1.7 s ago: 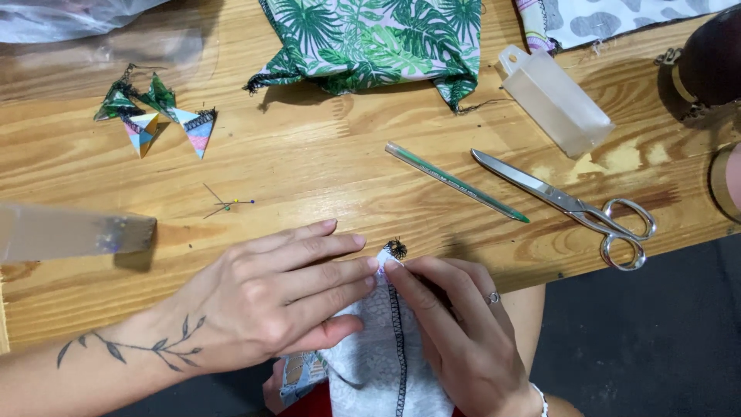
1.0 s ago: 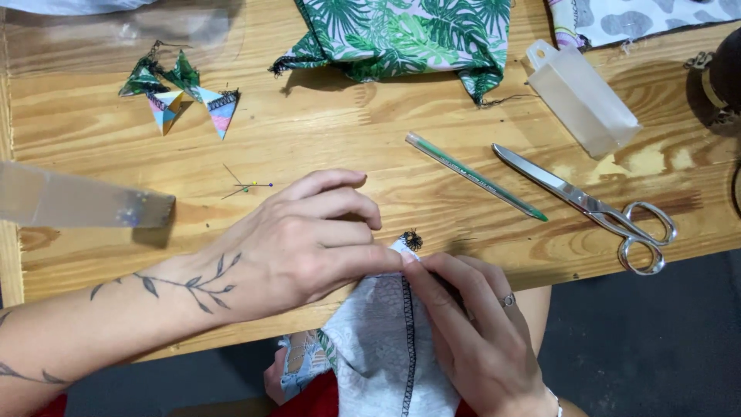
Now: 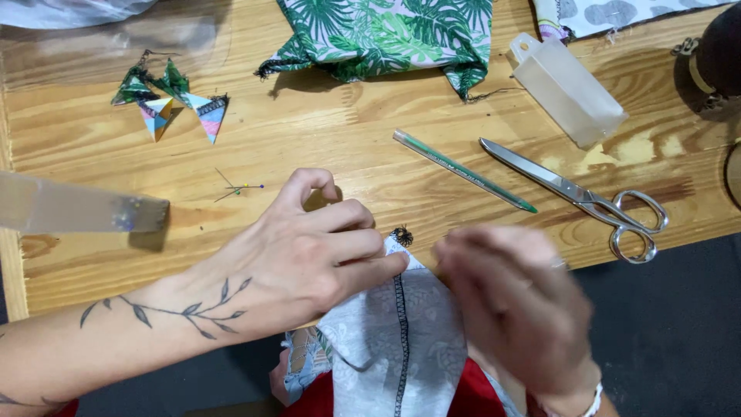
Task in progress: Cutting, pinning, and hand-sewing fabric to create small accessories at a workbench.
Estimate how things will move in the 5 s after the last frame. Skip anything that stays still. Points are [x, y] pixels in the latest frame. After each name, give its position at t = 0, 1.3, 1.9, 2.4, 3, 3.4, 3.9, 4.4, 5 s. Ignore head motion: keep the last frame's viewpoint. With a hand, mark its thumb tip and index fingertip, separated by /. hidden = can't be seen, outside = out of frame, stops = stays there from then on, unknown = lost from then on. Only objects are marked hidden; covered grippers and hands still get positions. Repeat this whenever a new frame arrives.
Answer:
inside-out leaf-print fabric pouch: [391, 342] [386, 343] [378, 348] [379, 352] [394, 354] [402, 334] [421, 350] [452, 401] outside
small triangular template: [398, 255] [401, 254] [401, 253] [398, 251] [406, 247] [385, 208] stops
green ballpoint pen: [464, 171] [519, 329] [499, 319] [475, 321] [442, 194] [485, 162] stops
silver metal scissors: [578, 196] [578, 196] [578, 196] [578, 196] [578, 196] [582, 197] [577, 212] [583, 360] [566, 378]
left hand: [386, 257]/[398, 256] [386, 253]/[377, 264] [371, 250]/[396, 255] [378, 261]/[394, 263] [388, 317]/[399, 246] [391, 301]/[337, 259] [399, 316]/[354, 310] [434, 360]/[430, 316] [495, 405]/[502, 379]
right hand: [448, 267]/[445, 253] [456, 309]/[474, 323] [431, 304]/[447, 313] [420, 320]/[411, 317] [457, 210]/[459, 184] [614, 219]/[629, 186] [616, 263]/[620, 224] outside/[639, 382] outside/[641, 381]

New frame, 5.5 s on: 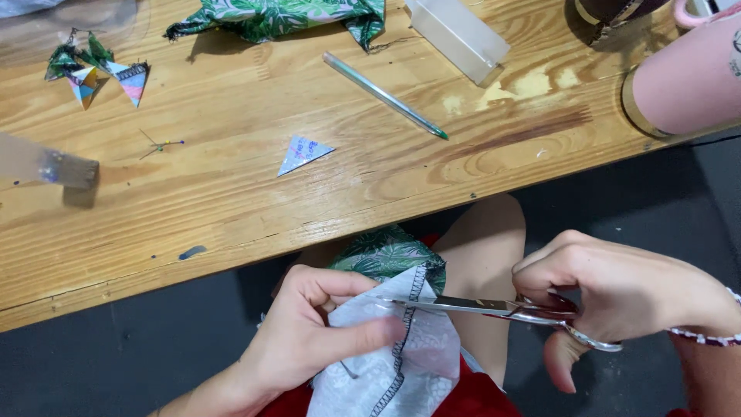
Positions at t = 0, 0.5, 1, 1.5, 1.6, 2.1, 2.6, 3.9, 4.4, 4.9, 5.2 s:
inside-out leaf-print fabric pouch: [394, 345] [403, 351] [399, 349] [399, 341] [395, 332] [381, 295] [412, 254] [352, 320] [309, 290] [305, 260] [307, 261]
silver metal scissors: [505, 309] [488, 315] [488, 304] [493, 133] [486, 120] [480, 113] stops
left hand: [399, 331]/[408, 315] [420, 337]/[424, 328] [410, 324]/[411, 322] [405, 316]/[405, 314] [403, 300]/[402, 301] [378, 248]/[376, 226] [379, 280]/[376, 244] [341, 317]/[334, 312] [280, 252]/[273, 253] [264, 246]/[312, 227] [266, 256]/[321, 228]
right hand: [541, 392]/[575, 302] [530, 406]/[540, 315] [511, 376]/[553, 299] [503, 186]/[558, 171] [517, 179]/[542, 164] [416, 364]/[415, 296] [428, 279]/[426, 271] [370, 310]/[407, 297] [363, 241]/[379, 239] [355, 214]/[355, 195] [290, 138]/[280, 117]

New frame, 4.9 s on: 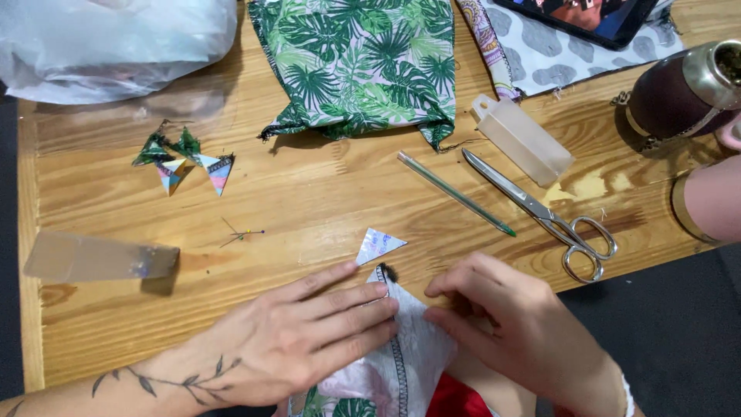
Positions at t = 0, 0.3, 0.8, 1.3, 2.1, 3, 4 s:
inside-out leaf-print fabric pouch: [388, 365] [380, 358] [372, 358] [363, 357] [360, 363] [397, 351] [395, 347]
small triangular template: [377, 244] [367, 241] [371, 262] [375, 281] [378, 280] [388, 289] [389, 287]
left hand: [348, 348]/[393, 329] [334, 348]/[396, 326] [362, 341]/[399, 324] [367, 328]/[367, 299] [363, 335]/[368, 281] [386, 344]/[366, 297] [383, 340]/[369, 297]
right hand: [433, 316]/[433, 296] [374, 240]/[364, 218] [405, 294]/[386, 290] [389, 294]/[381, 273] [395, 298]/[382, 277] [561, 49]/[561, 3] [559, 49]/outside

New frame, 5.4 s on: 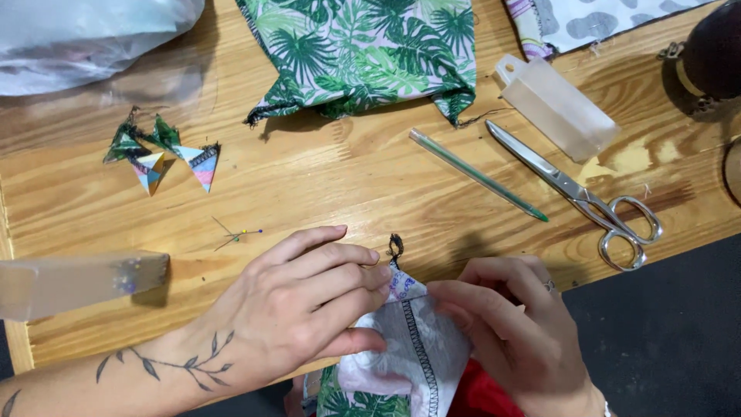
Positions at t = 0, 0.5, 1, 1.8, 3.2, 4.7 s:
left hand: [390, 347]/[386, 292] [387, 347]/[379, 295] [388, 346]/[376, 293] [384, 342]/[384, 288] [377, 325]/[403, 284] [357, 339]/[395, 278]
right hand: [453, 305]/[436, 289] [451, 317]/[421, 291] [454, 313]/[429, 292] stops

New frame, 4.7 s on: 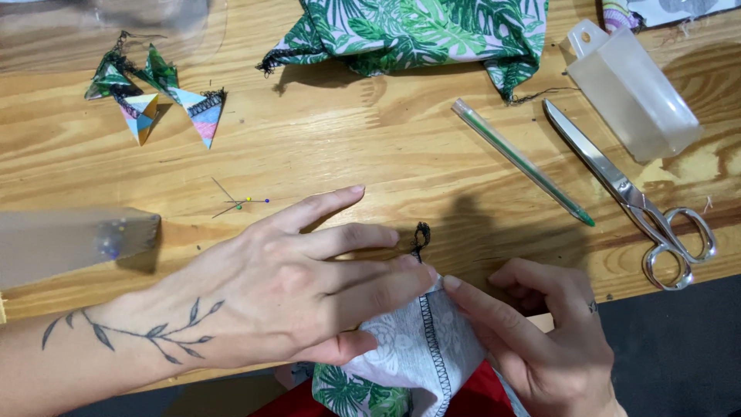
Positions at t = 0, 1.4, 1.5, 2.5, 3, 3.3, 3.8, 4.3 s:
inside-out leaf-print fabric pouch: [405, 357] [405, 359] [402, 359] [411, 361] [412, 376] [405, 383] [384, 390] [377, 395]
green ballpoint pen: [523, 162] [523, 162] [523, 162] [523, 162] [525, 159] [532, 229] [547, 369] [520, 388]
left hand: [374, 337]/[425, 274] [379, 346]/[423, 285] [396, 310]/[409, 287] [420, 285]/[430, 278] [416, 278]/[429, 288] [416, 299]/[430, 292] [408, 288]/[418, 292] [415, 297]/[406, 293]
right hand: [474, 312]/[457, 287] [473, 317]/[453, 282] [470, 324]/[451, 285] [469, 310]/[465, 295] [552, 194]/[571, 154] [592, 224]/[600, 244] [453, 337]/[479, 358] [435, 347]/[461, 351]

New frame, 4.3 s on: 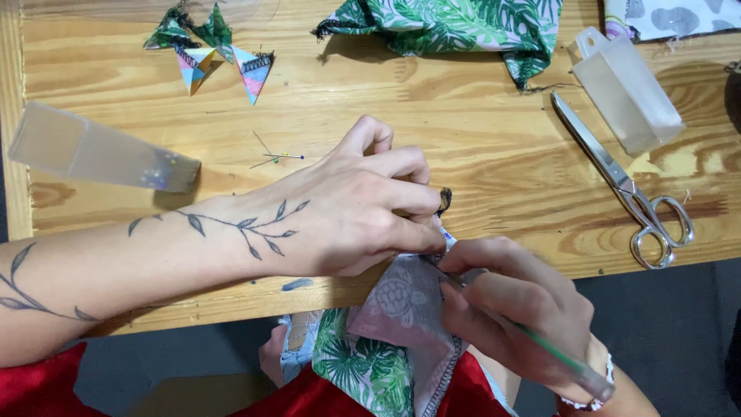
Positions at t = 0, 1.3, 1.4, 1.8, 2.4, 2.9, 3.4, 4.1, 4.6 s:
inside-out leaf-print fabric pouch: [394, 334] [418, 327] [418, 326] [418, 326] [424, 324] [433, 327] [432, 326] [482, 379] [504, 403]
small triangular template: [446, 239] [449, 240] [449, 239] [450, 240] [450, 239] [444, 232] [418, 219] stops
green ballpoint pen: [523, 332] [577, 281] [571, 284] [557, 307] [607, 305] [561, 176] [537, 168] stops
silver metal scissors: [626, 188] [626, 188] [626, 188] [626, 188] [626, 188] [626, 188] [629, 186] [660, 291] [587, 360]
left hand: [434, 245]/[423, 247] [434, 239]/[446, 249] [435, 241]/[442, 246] [435, 240]/[445, 249] [439, 244]/[451, 248] [439, 322]/[446, 237] [431, 305]/[373, 253] [477, 372]/[460, 362] [510, 391]/[519, 398]
right hand: [447, 296]/[473, 296] [492, 273]/[517, 269] [486, 274]/[502, 273] [478, 291]/[486, 282] [516, 272]/[531, 288] [558, 209]/[572, 176] [667, 229]/[677, 220] [628, 349]/[695, 338] outside/[661, 369]

